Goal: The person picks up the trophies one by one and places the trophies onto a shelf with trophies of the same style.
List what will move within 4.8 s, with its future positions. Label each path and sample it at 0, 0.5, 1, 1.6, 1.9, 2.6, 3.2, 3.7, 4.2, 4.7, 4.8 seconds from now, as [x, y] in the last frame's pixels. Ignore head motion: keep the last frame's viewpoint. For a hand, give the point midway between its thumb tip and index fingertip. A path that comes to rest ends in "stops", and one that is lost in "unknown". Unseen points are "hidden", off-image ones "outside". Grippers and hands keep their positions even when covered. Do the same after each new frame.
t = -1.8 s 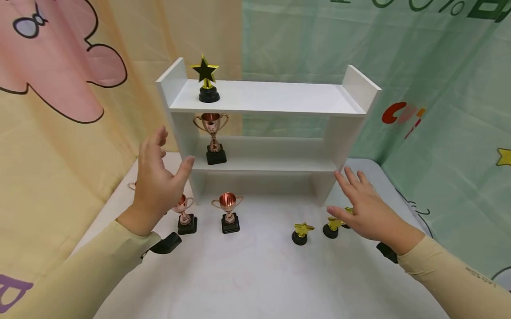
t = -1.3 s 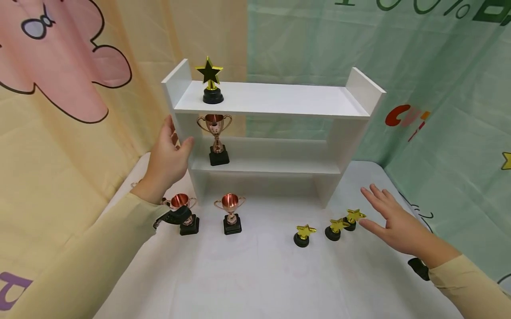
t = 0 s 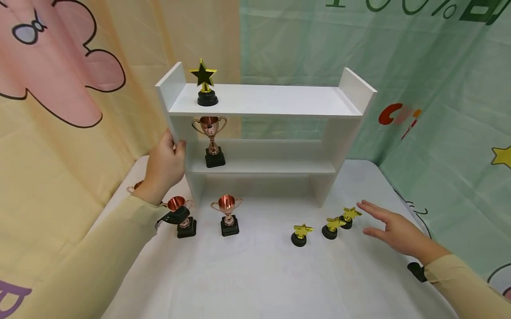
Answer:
gold star trophy with black base: [348, 218] [348, 218] [348, 218] [348, 219] [348, 219] [351, 211] [347, 197] [317, 196] [276, 135] [252, 83] [249, 80]
left hand: [180, 131] [181, 133] [180, 132] [180, 134] [180, 133] [179, 135] [180, 136] [175, 133] [171, 136] stops
right hand: [359, 219] [354, 219] [353, 214] [351, 213] [350, 214] [356, 205] [354, 190] [324, 187] [284, 118] [256, 62] [252, 59]

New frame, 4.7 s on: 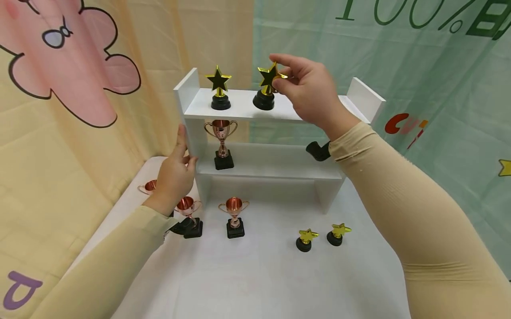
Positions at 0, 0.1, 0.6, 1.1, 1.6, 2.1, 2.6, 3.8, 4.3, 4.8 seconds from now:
gold star trophy with black base: [267, 89] [264, 86] [253, 89] stops
left hand: [185, 140] [186, 140] [186, 141] [186, 141] [186, 141] [187, 142] [186, 142] [192, 154] stops
right hand: [269, 69] [266, 66] [252, 68] [250, 73] [249, 74] [250, 74] [250, 74] [303, 121] [330, 199] [340, 224]

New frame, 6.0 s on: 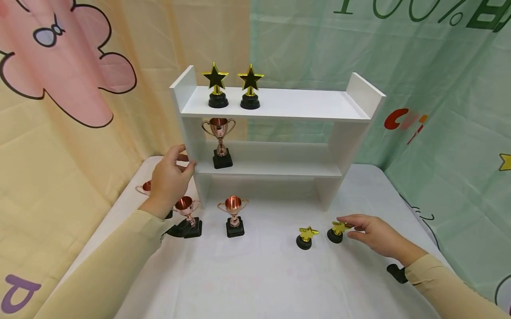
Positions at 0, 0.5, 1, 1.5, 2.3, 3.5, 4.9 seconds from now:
gold star trophy with black base: [337, 232] [337, 230] [337, 230] [336, 230] [336, 231] [338, 213] [316, 94]
right hand: [341, 229] [342, 227] [340, 225] [340, 225] [340, 226] [343, 207] [323, 76]

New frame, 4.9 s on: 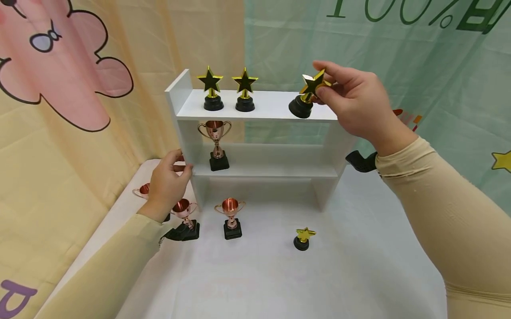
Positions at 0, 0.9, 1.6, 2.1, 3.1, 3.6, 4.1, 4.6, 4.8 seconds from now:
gold star trophy with black base: [307, 96] [286, 86] [276, 93] stops
right hand: [315, 78] [288, 67] [276, 74] [274, 76] [273, 76] [273, 75] [286, 67] [310, 104] [313, 135]

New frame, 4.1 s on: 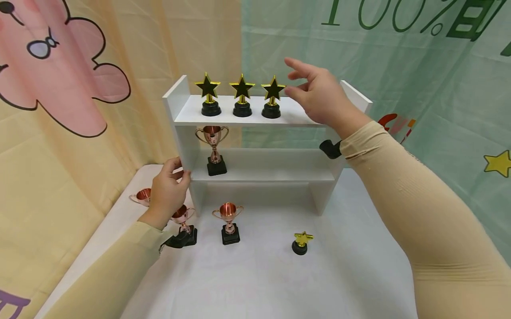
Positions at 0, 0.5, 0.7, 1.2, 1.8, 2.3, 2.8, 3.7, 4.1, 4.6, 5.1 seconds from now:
right hand: [282, 73] [307, 109] [310, 139] [306, 206] [305, 233] [306, 240] [305, 241] [302, 238] [302, 236] [302, 235] [304, 230]

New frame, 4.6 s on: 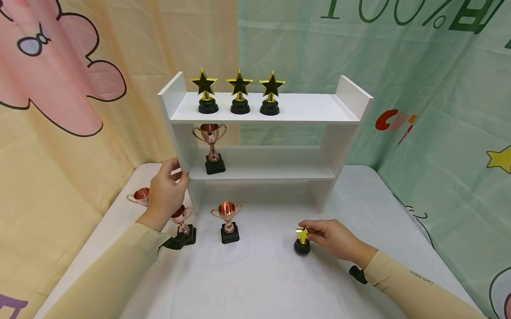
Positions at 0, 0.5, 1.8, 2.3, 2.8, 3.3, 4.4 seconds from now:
gold star trophy with black base: [302, 241] [303, 235] [308, 217] [312, 196] [320, 160] [320, 121] [306, 95]
right hand: [303, 234] [304, 229] [311, 210] [316, 188] [323, 149] [325, 105] [306, 76]

